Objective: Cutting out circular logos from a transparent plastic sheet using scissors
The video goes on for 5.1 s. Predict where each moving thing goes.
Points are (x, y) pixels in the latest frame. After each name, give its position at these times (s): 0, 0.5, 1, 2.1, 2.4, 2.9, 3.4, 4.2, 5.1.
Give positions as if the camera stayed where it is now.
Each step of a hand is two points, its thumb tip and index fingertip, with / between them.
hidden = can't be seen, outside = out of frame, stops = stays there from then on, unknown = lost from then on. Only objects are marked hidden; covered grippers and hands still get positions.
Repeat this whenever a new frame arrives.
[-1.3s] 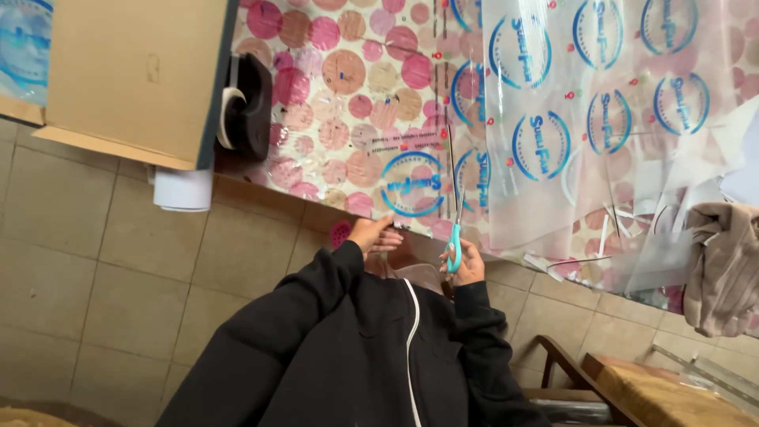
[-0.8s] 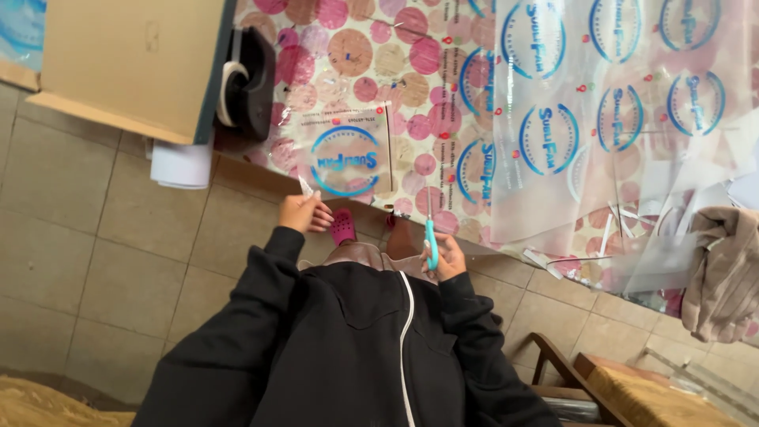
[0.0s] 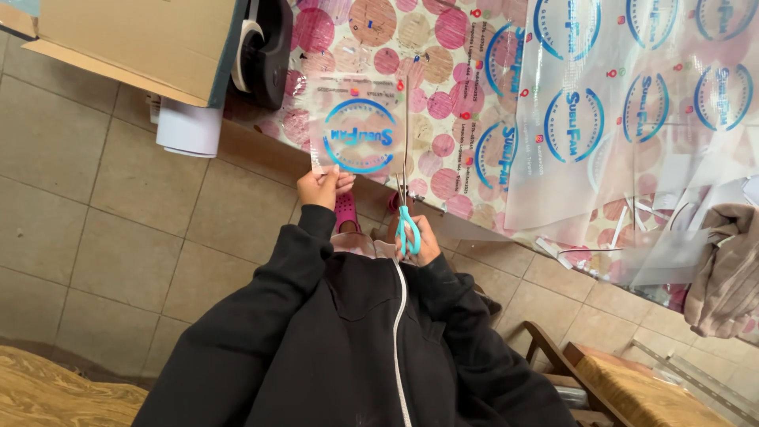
turquoise-handled scissors: (404, 213) (406, 200) (404, 200) (399, 199) (402, 196) (400, 192) (403, 182) (409, 175) (428, 177)
clear plastic cutout with one blue logo: (358, 130) (362, 138) (361, 137) (358, 146) (357, 148) (357, 155) (357, 163) (359, 174) (275, 115)
left hand: (337, 166)/(339, 168) (335, 172)/(337, 172) (335, 173)/(337, 172) (331, 180)/(332, 179) (329, 183)/(331, 182) (327, 188)/(329, 187) (325, 194)/(327, 192) (326, 204)/(328, 202) (228, 164)/(239, 176)
right hand: (406, 225)/(402, 221) (405, 213)/(405, 209) (402, 213)/(402, 209) (395, 212)/(398, 208) (396, 209)/(397, 206) (391, 203)/(395, 200) (398, 192)/(400, 191) (403, 182)/(405, 182) (409, 191)/(435, 175)

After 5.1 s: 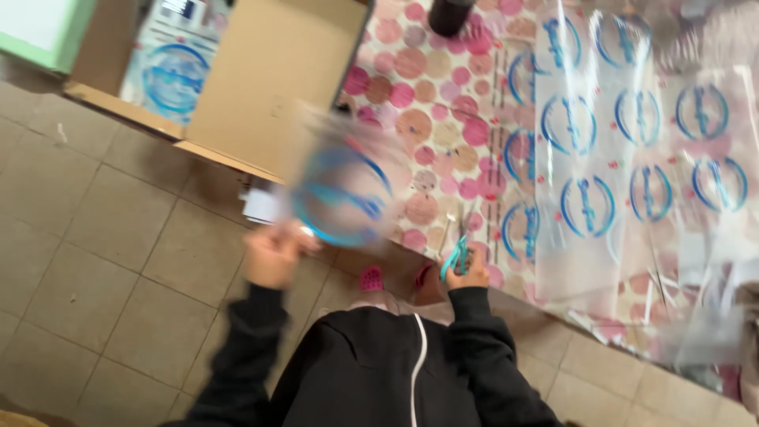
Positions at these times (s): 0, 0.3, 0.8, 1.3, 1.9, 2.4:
turquoise-handled scissors: (459, 248) (461, 244) (487, 262) (451, 283) stops
clear plastic cutout with one blue logo: (344, 190) (136, 37) (183, 92) (185, 71) hidden hidden
thin plastic offcut strip: (446, 235) (448, 239) (450, 250) (444, 243) (423, 240) (416, 244)
left hand: (301, 227)/(309, 236) (112, 83)/(114, 96) (117, 88)/(123, 92) (231, 183)/(229, 199) (337, 268)/(330, 260) (385, 281)/(381, 278)
right hand: (442, 260)/(465, 246) (449, 257)/(469, 247) (470, 270)/(494, 264) (432, 280)/(455, 280) (421, 264)/(437, 270) (420, 261)/(429, 268)

